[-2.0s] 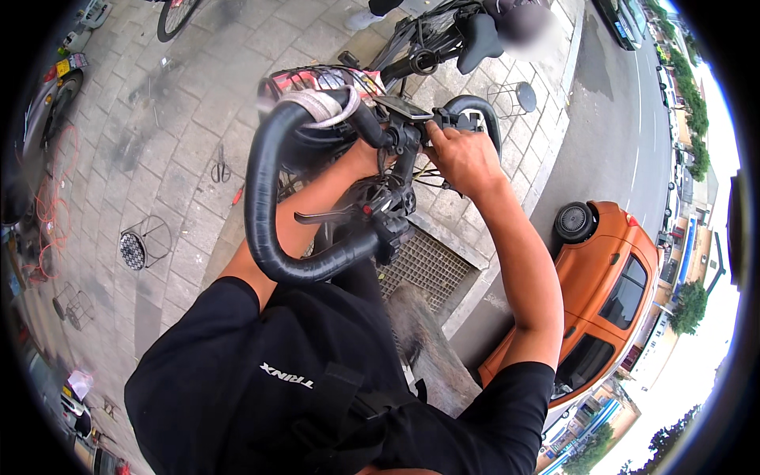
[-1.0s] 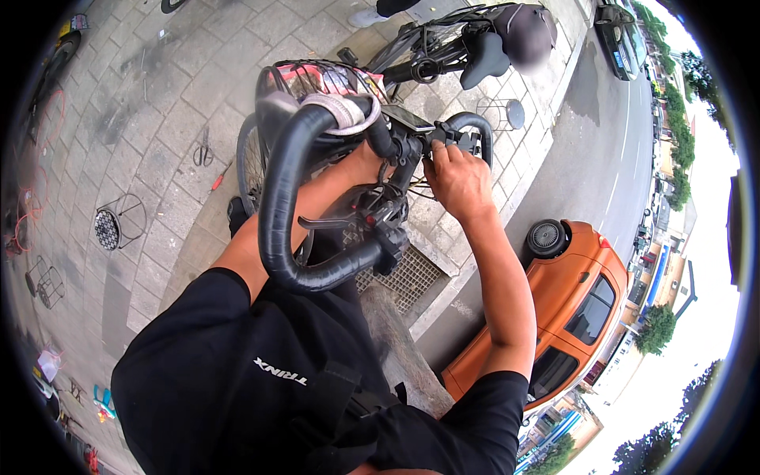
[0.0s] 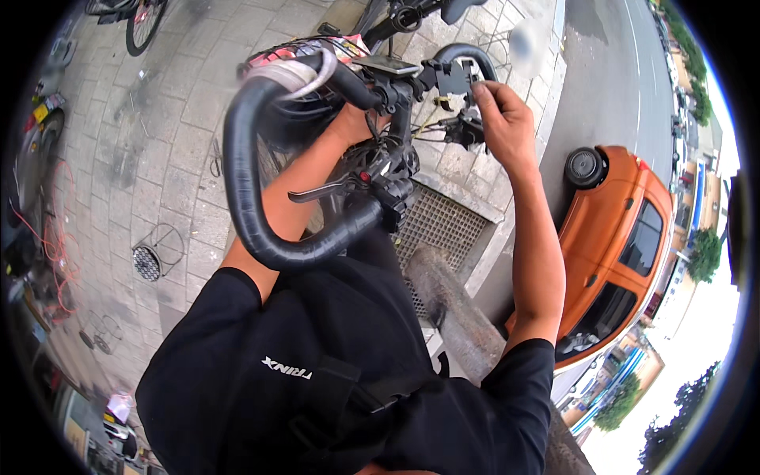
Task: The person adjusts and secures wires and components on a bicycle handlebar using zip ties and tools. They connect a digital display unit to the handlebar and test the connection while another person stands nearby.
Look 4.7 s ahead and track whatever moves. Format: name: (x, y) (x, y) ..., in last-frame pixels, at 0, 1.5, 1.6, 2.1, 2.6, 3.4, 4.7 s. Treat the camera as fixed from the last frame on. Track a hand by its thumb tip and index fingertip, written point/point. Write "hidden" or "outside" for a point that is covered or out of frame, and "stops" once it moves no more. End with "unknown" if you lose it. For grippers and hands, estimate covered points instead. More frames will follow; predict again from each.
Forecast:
black bicycle with butterfly handlebar and basket: (398, 125) (361, 135) (362, 134) (377, 138) (394, 146) (410, 135) (404, 133)
left hand: (393, 112)/(403, 99) (377, 93)/(365, 98) (378, 92)/(365, 101) (387, 116)/(386, 88) (390, 134)/(397, 107) (390, 131)/(392, 112) (396, 120)/(401, 100)
right hand: (479, 92)/(477, 94) (396, 198)/(389, 189) (405, 195)/(396, 187) (532, 123)/(514, 108) outside outside (383, 73)/(401, 70)

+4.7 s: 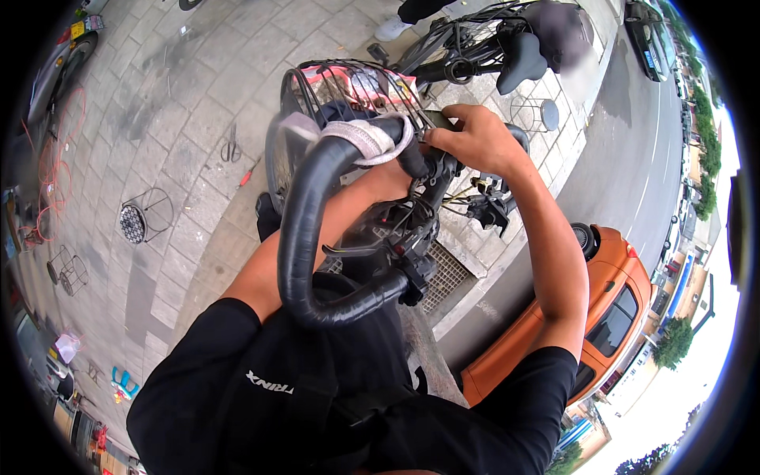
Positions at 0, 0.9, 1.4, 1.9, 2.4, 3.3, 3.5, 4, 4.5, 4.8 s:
bike display unit with black mount: (438, 121) (444, 129) (451, 131) (452, 129) (446, 125) (447, 122) (445, 123) (441, 124) (437, 125) (423, 119)
left hand: (428, 178)/(439, 160) (414, 179)/(425, 146) (414, 161)/(422, 131) (411, 159)/(414, 128) (411, 157)/(413, 131) (412, 153)/(423, 140) (408, 156)/(417, 135) (400, 161)/(414, 142) (403, 152)/(422, 144) (403, 153)/(419, 132)
right hand: (436, 136)/(450, 134) (437, 129)/(446, 126) (435, 119)/(450, 129) (427, 115)/(442, 124) (419, 116)/(427, 123) (417, 115)/(427, 123) (411, 113)/(430, 122) (406, 126)/(425, 112) (406, 122)/(431, 118) (393, 119)/(415, 107)

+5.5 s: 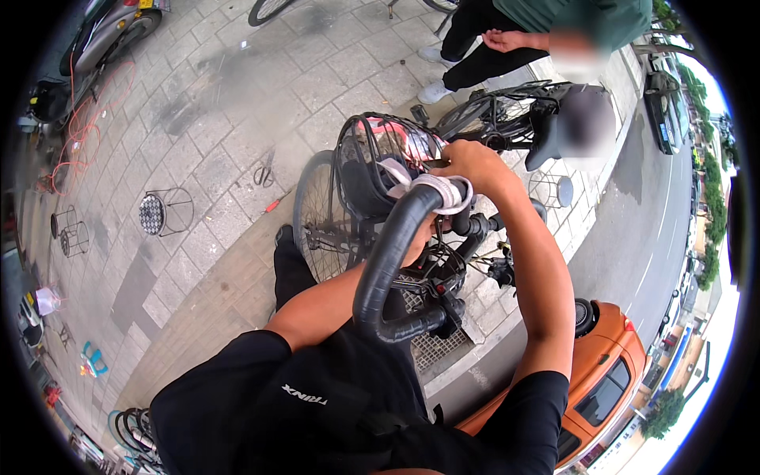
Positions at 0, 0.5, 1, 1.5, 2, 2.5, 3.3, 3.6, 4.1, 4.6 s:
bike display unit with black mount: (437, 163) (398, 187) (399, 190) (400, 193) (375, 206) (351, 220) (353, 222) (357, 220) (355, 241) (362, 219)
left hand: (435, 203)/(442, 187) (404, 210)/(416, 207) (394, 217)/(413, 210) (381, 218)/(398, 213) (384, 230)/(393, 223) (364, 250)/(369, 242) (367, 260)/(380, 246) (363, 248)/(375, 236) (366, 278)/(380, 270) (369, 251)/(382, 236)
right hand: (431, 175)/(450, 166) (399, 178)/(409, 173) (496, 181)/(492, 173) (496, 238)/(489, 230) (500, 295)/(496, 287) (400, 264)/(394, 251) (415, 248)/(401, 255) (420, 264)/(410, 272) (416, 247)/(400, 252) (416, 248)/(396, 258)

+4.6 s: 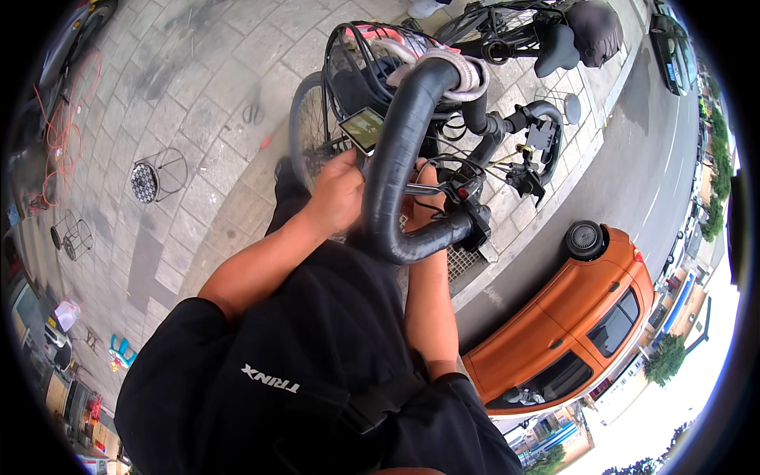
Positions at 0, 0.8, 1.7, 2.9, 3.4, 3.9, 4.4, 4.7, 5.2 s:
bike display unit with black mount: (363, 128) (364, 134) (375, 125) (374, 134) (383, 113) (393, 93) (403, 73) (404, 74) (404, 81)
left hand: (374, 163)/(387, 145) (370, 163)/(380, 156) (355, 131)/(363, 123) (374, 133)/(388, 124) (397, 113)/(412, 91) (395, 75)/(412, 88) (393, 77)/(407, 86) (396, 76)/(407, 81) (405, 102)/(422, 108)
right hand: (426, 160)/(404, 172) (437, 151)/(437, 147) (396, 143)/(387, 135) (408, 140)/(406, 135) (405, 151)/(418, 143) (415, 137)/(402, 130) (421, 121)/(416, 127) (421, 122)/(414, 128) (419, 143)/(412, 145)

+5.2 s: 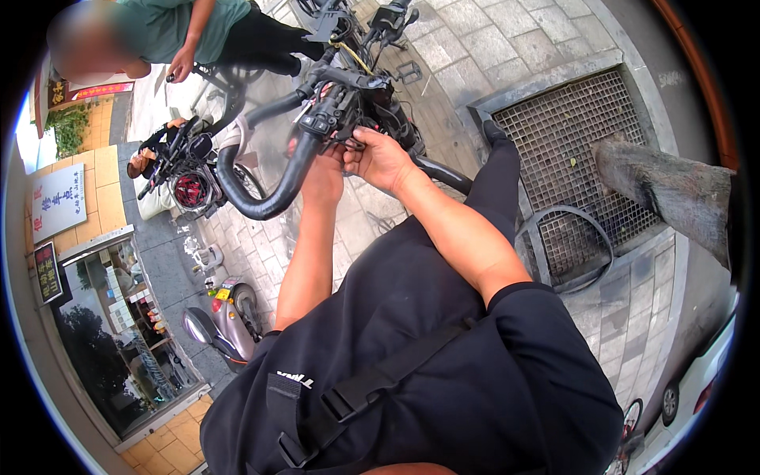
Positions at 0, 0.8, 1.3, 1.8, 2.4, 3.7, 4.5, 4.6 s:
bike display unit with black mount: (294, 142) (293, 139) (295, 136) (299, 126) (296, 135) (328, 177) stops
left hand: (312, 141)/(325, 126) (305, 139)/(320, 124) (302, 138)/(318, 121) (295, 134)/(309, 117) (296, 144)/(309, 125) (329, 176)/(322, 170) stops
right hand: (356, 129)/(353, 138) (352, 130)/(354, 138) (355, 137)/(356, 140) (356, 139)/(359, 144) (342, 124)/(345, 138) (363, 140)/(360, 143) (346, 142)/(344, 154) (344, 141)/(341, 151)

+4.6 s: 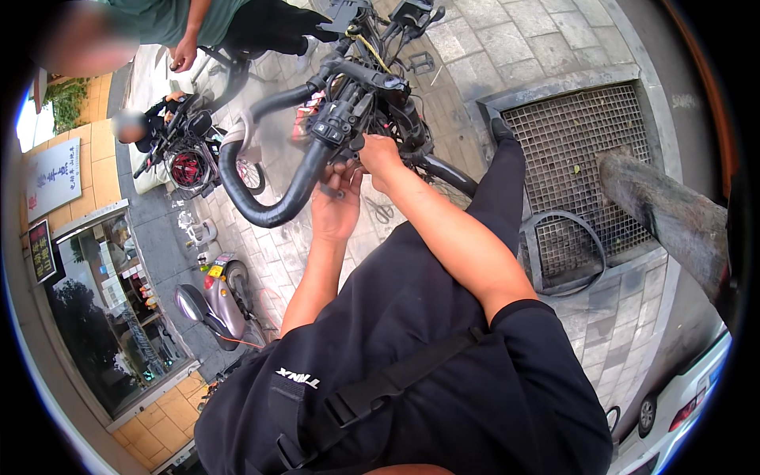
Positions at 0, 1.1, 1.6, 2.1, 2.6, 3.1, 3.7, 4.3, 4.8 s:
bike display unit with black mount: (335, 175) (326, 146) (329, 152) (332, 158) (333, 163) (332, 167) (334, 174) (336, 181) (300, 148)
left hand: (335, 175)/(330, 167) (315, 172)/(316, 159) (304, 162)/(305, 151) (325, 176)/(324, 167) (333, 177)/(328, 172) (336, 178)/(328, 175) (305, 169)/(312, 150) (325, 196)/(319, 191) (307, 164)/(314, 146)
right hand: (353, 134)/(349, 144) (344, 116)/(336, 124) (373, 136)/(362, 145) (352, 116)/(361, 110) (362, 138)/(370, 131) (399, 108)/(400, 105) (410, 126)/(413, 122) (398, 117)/(399, 124) (395, 155)/(394, 140)

